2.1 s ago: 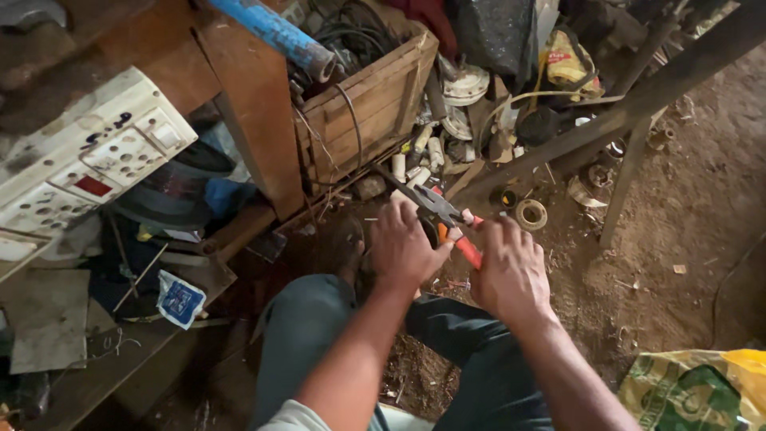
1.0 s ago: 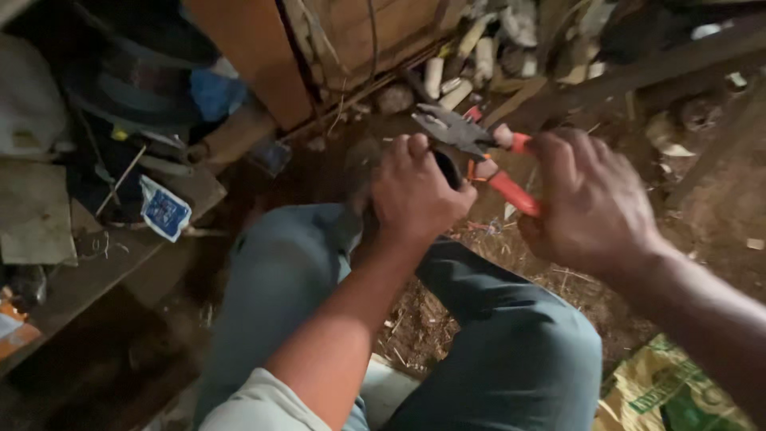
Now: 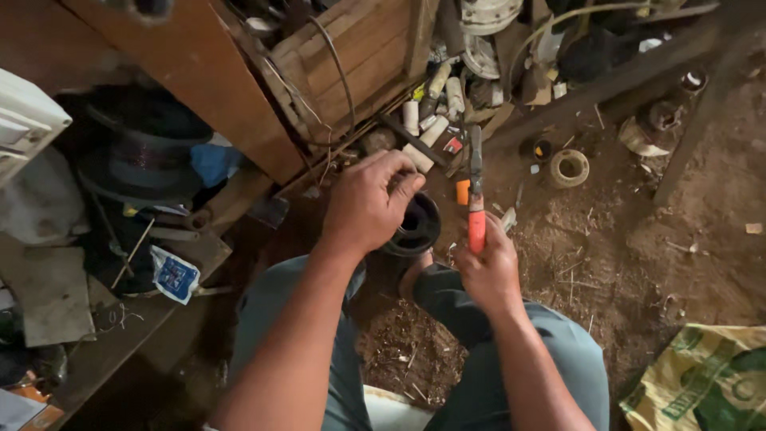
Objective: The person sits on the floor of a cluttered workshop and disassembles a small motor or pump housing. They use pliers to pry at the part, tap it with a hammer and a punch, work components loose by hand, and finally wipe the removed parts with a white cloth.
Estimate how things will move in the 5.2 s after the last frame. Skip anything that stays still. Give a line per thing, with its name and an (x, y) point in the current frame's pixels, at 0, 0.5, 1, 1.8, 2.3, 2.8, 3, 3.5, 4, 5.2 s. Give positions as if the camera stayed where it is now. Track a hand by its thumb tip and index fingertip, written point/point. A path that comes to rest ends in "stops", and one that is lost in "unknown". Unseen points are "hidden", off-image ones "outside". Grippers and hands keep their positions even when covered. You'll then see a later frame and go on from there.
red-handled pliers: (476, 201) (454, 249) (437, 232) (495, 220) (502, 221) (504, 219) (502, 219) (517, 214) (515, 209) (511, 206)
thin metal punch: hidden hidden hidden hidden (379, 174) (395, 185) hidden hidden hidden hidden
left hand: (421, 176)/(413, 169) (402, 171)/(398, 160) (410, 176)/(394, 170) (410, 158)/(389, 165) (371, 137)/(363, 156) (397, 150)/(383, 165) (407, 163)/(386, 178) (436, 189)/(414, 201) (438, 208)/(419, 208) (424, 219)/(430, 210)
right hand: (458, 252)/(464, 214) (417, 287)/(430, 256) (412, 296)/(431, 242) (463, 261)/(476, 225) (471, 264)/(480, 225) (473, 262)/(483, 225) (475, 262)/(483, 225) (485, 247)/(498, 215) (483, 243)/(496, 217) (479, 240)/(488, 213)

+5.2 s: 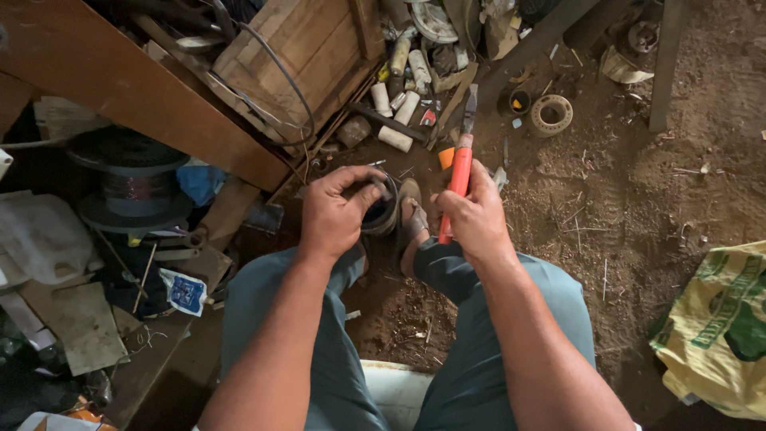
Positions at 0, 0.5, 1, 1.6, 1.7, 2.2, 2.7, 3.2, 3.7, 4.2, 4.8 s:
red-handled pliers: (463, 156) (458, 149) (451, 150) (447, 144) (436, 144) (455, 151) (436, 165) (456, 186) (436, 207) (448, 165) (434, 203)
thin metal punch: hidden hidden hidden (367, 207) (368, 203) (377, 200) (376, 201) (382, 197) (378, 198) (374, 200) (369, 207)
left hand: (380, 186)/(383, 176) (380, 209)/(369, 210) (379, 205)/(370, 200) (370, 211)/(360, 210) (370, 210)/(360, 209) (375, 208)/(368, 205) (378, 208)/(368, 210) (384, 203)/(375, 203) (381, 204)/(372, 204) (364, 213)/(357, 227) (368, 212)/(359, 228)
right hand: (440, 196)/(444, 168) (438, 192)/(445, 160) (435, 193)/(444, 158) (436, 197)/(450, 155) (432, 202)/(450, 160) (450, 216)/(453, 174) (447, 239)/(436, 189) (443, 261)/(438, 205) (445, 271)/(429, 212) (446, 253)/(437, 200) (448, 272)/(427, 205)

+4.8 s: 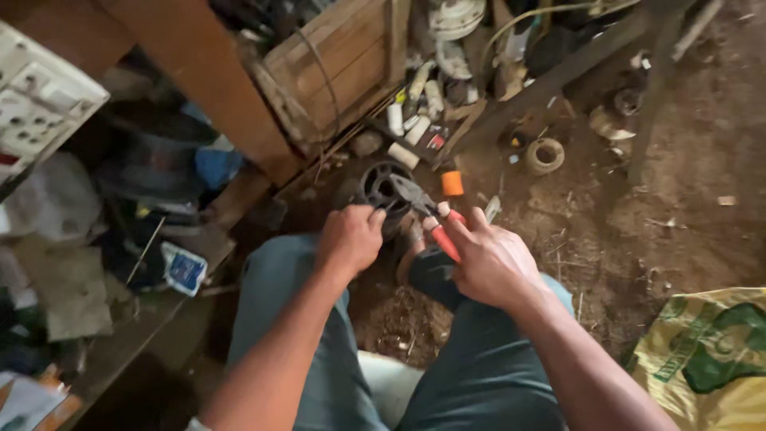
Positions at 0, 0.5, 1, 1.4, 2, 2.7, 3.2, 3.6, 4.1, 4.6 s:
red-handled pliers: (436, 217) (453, 203) (457, 196) (442, 212) (403, 125) outside outside hidden hidden hidden
cylindrical metal pump housing: (385, 190) (385, 190) (385, 190) (385, 190) (385, 190) (385, 190) (384, 191) (389, 204) (398, 210) (389, 190)
blue-handled hammer: hidden hidden hidden hidden outside outside (341, 114) (483, 216) (493, 224) (460, 190)
left hand: (384, 210)/(373, 224) (387, 207)/(376, 218) (387, 204)/(378, 217) (388, 207)/(382, 221) (403, 190)/(396, 206) (414, 183)/(412, 197) (376, 211)/(382, 154) (394, 231)/(434, 177) (410, 210)/(385, 159) (412, 218)/(379, 156)
right hand: (454, 269)/(443, 207) (457, 263)/(458, 190) (460, 266)/(441, 203) (458, 278)/(441, 214) (392, 207)/(340, 139) outside unknown

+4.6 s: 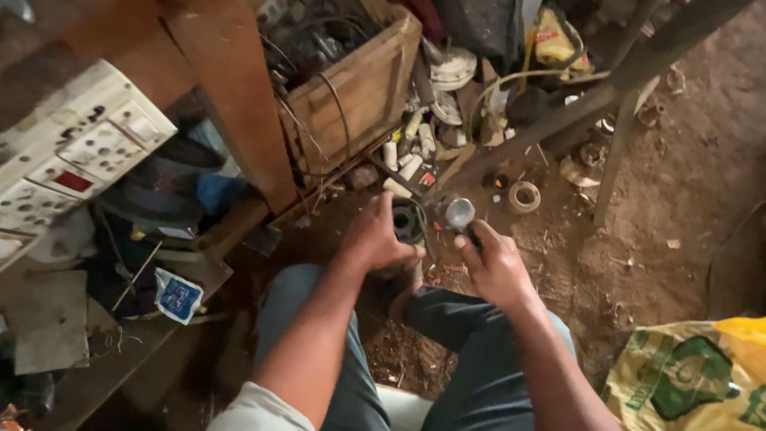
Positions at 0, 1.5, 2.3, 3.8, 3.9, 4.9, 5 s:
cylindrical metal pump housing: (405, 225) (400, 241) stops
thin metal punch: hidden (433, 222) (431, 241) (448, 243) (445, 241) (445, 230) (445, 231)
blue-handled hammer: (467, 227) (468, 184) (485, 245) (438, 307) (422, 341) (463, 297) (450, 327)
left hand: (421, 252)/(391, 192) (441, 237)/(449, 263) (434, 205)/(414, 191) (432, 205)/(425, 203) (430, 208)/(423, 203) (426, 209)/(420, 214) (428, 212)/(424, 213)
right hand: (458, 238)/(465, 234) (454, 204)/(461, 196) (474, 262)/(487, 246) (447, 328)/(453, 310) (442, 347)/(446, 327) (472, 309)/(476, 292) (468, 333)/(470, 313)

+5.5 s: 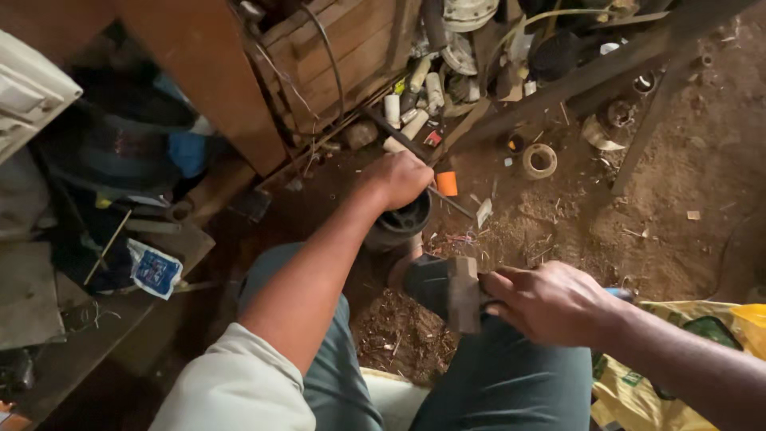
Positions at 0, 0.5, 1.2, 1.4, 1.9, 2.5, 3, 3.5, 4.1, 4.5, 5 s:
cylindrical metal pump housing: (401, 218) (401, 218) (407, 229) (412, 223) (426, 229) (452, 241) (452, 241) (452, 241) (452, 241) (454, 233) (441, 197)
thin metal punch: (450, 202) (451, 188) (454, 187) (450, 190) (449, 191) (413, 166) (422, 194) (441, 202) hidden hidden hidden
blue-handled hammer: (479, 293) (492, 235) (517, 227) (506, 212) (487, 209) (492, 208) (492, 210) (496, 210) (499, 210) (513, 207) (513, 232)
left hand: (424, 173)/(420, 183) (425, 166)/(423, 175) (434, 183)/(427, 182) (431, 184)/(425, 182) (433, 188)/(428, 182) (407, 184)/(399, 184) (416, 202)/(407, 196) (423, 212)/(421, 201) (421, 213)/(423, 206) (430, 199)/(410, 166) (440, 211)/(417, 177)
right hand: (491, 300)/(492, 279) (497, 267)/(505, 249) (518, 202)/(513, 210) (506, 196)/(500, 204) (490, 188)/(486, 201) (495, 186)/(490, 198) (496, 188)/(490, 196) (498, 189)/(494, 199) (491, 191)/(496, 198) (505, 194)/(510, 199) (515, 243)/(516, 231)

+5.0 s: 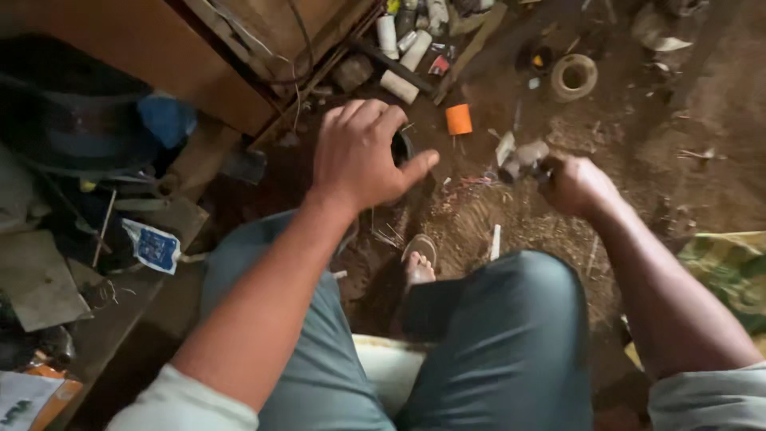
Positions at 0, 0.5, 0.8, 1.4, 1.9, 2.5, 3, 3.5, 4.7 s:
cylindrical metal pump housing: (396, 148) (455, 159) (401, 160) (407, 129) (377, 171) (374, 99) (344, 173) (347, 157) (340, 152)
blue-handled hammer: (536, 165) (502, 214) stops
left hand: (431, 156)/(400, 116) (461, 188)/(456, 136) (410, 177)/(411, 131) (420, 174)/(401, 133) (379, 208)/(378, 197) (369, 122)/(374, 122) (332, 111)/(357, 102) (373, 116)/(379, 104) (386, 113)/(390, 97)
right hand: (537, 180)/(539, 164) (487, 132)/(493, 117) (469, 163)/(479, 144) (382, 259)/(392, 256) (354, 278)/(359, 278) (366, 248)/(368, 245) (411, 228)/(416, 213) (419, 174)/(436, 175) (397, 170)/(410, 169)

